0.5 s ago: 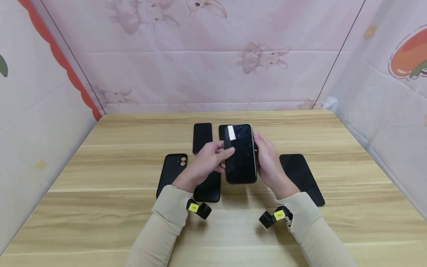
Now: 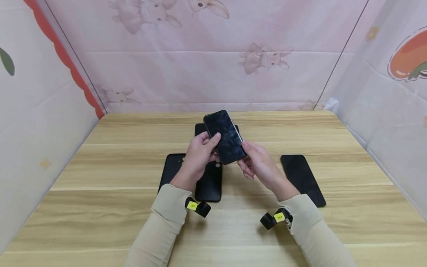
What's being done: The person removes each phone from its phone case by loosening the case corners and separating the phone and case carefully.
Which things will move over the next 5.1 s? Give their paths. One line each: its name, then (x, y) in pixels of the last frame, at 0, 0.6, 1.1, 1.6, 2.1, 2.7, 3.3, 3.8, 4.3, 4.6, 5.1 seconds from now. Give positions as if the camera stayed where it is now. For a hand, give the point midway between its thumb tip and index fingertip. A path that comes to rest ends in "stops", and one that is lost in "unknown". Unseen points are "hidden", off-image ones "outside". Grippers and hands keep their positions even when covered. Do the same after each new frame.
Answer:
silver-edged smartphone: (225, 136) (224, 137) (224, 138) (225, 138) (227, 143) (228, 144) (232, 148) (236, 146) (239, 147) (245, 145) (255, 139)
black dual-camera phone case: (225, 138) (224, 139) (225, 138) (226, 139) (228, 145) (228, 146) (229, 150) (232, 149) (231, 150) (232, 152) (235, 160)
left hand: (219, 134) (217, 136) (217, 137) (218, 137) (221, 144) (222, 145) (224, 148) (227, 145) (226, 147) (224, 148) (226, 152)
right hand: (239, 148) (235, 153) (234, 150) (235, 156) (237, 151) (236, 151) (238, 152) (242, 151) (245, 151) (250, 150) (261, 144)

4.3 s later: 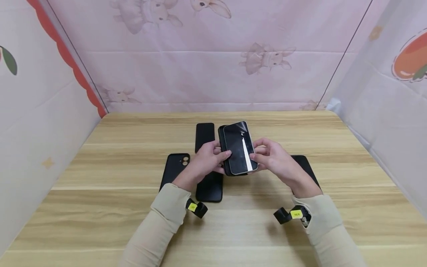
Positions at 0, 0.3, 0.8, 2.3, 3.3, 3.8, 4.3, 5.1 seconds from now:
silver-edged smartphone: (240, 148) (250, 145) (262, 139) (263, 141) (271, 139) stops
black dual-camera phone case: (232, 151) (234, 152) (238, 160) (244, 183) (248, 184) stops
large black smartphone: (306, 173) (306, 173) (306, 173) (306, 173) (306, 173) (306, 173) (306, 173) (321, 183)
large black phone case: (306, 174) (306, 174) (306, 174) (306, 174) (306, 174) (306, 174) (306, 174) (321, 184)
left hand: (227, 148) (225, 148) (227, 153) (237, 182) (242, 177) (268, 166) (282, 166) (294, 171)
right hand: (246, 152) (251, 151) (262, 145) (265, 143) (275, 143) (299, 151) (303, 169) (298, 168)

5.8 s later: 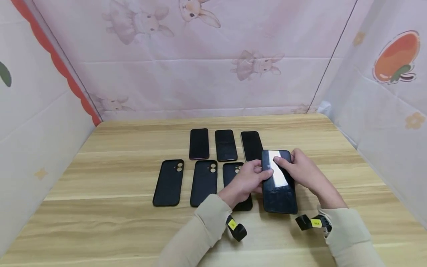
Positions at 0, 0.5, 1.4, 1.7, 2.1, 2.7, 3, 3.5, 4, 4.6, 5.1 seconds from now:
large black smartphone: (278, 181) (255, 178) (242, 176) (244, 175) (241, 174) (229, 157) (226, 151) (226, 146) stops
large black phone case: (278, 182) (255, 180) (242, 177) (244, 176) (241, 175) (229, 158) (226, 152) (226, 147) stops
left hand: (269, 168) (249, 161) (239, 160) (239, 158) (237, 158) (220, 145) (217, 140) (219, 144) stops
right hand: (278, 161) (260, 147) (257, 147) (258, 146) (255, 146) (236, 162) (233, 160) stops

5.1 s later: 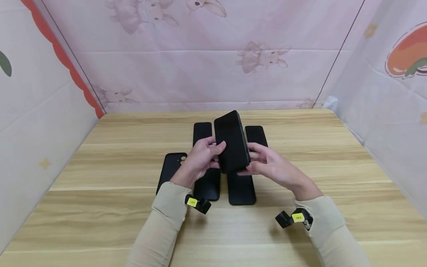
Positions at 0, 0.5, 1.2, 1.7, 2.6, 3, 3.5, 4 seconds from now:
large black smartphone: (232, 142) (229, 138) (235, 142) (245, 144) (273, 140) (287, 139) (292, 145) (292, 146)
large black phone case: (233, 143) (231, 140) (233, 145) (239, 152) (255, 159) (267, 171) (272, 181) (276, 186)
left hand: (223, 142) (221, 140) (227, 145) (232, 146) (247, 154) (256, 159) (264, 166) (268, 176)
right hand: (239, 155) (240, 151) (245, 150) (254, 145) (280, 143) (294, 143) (299, 147) (298, 147)

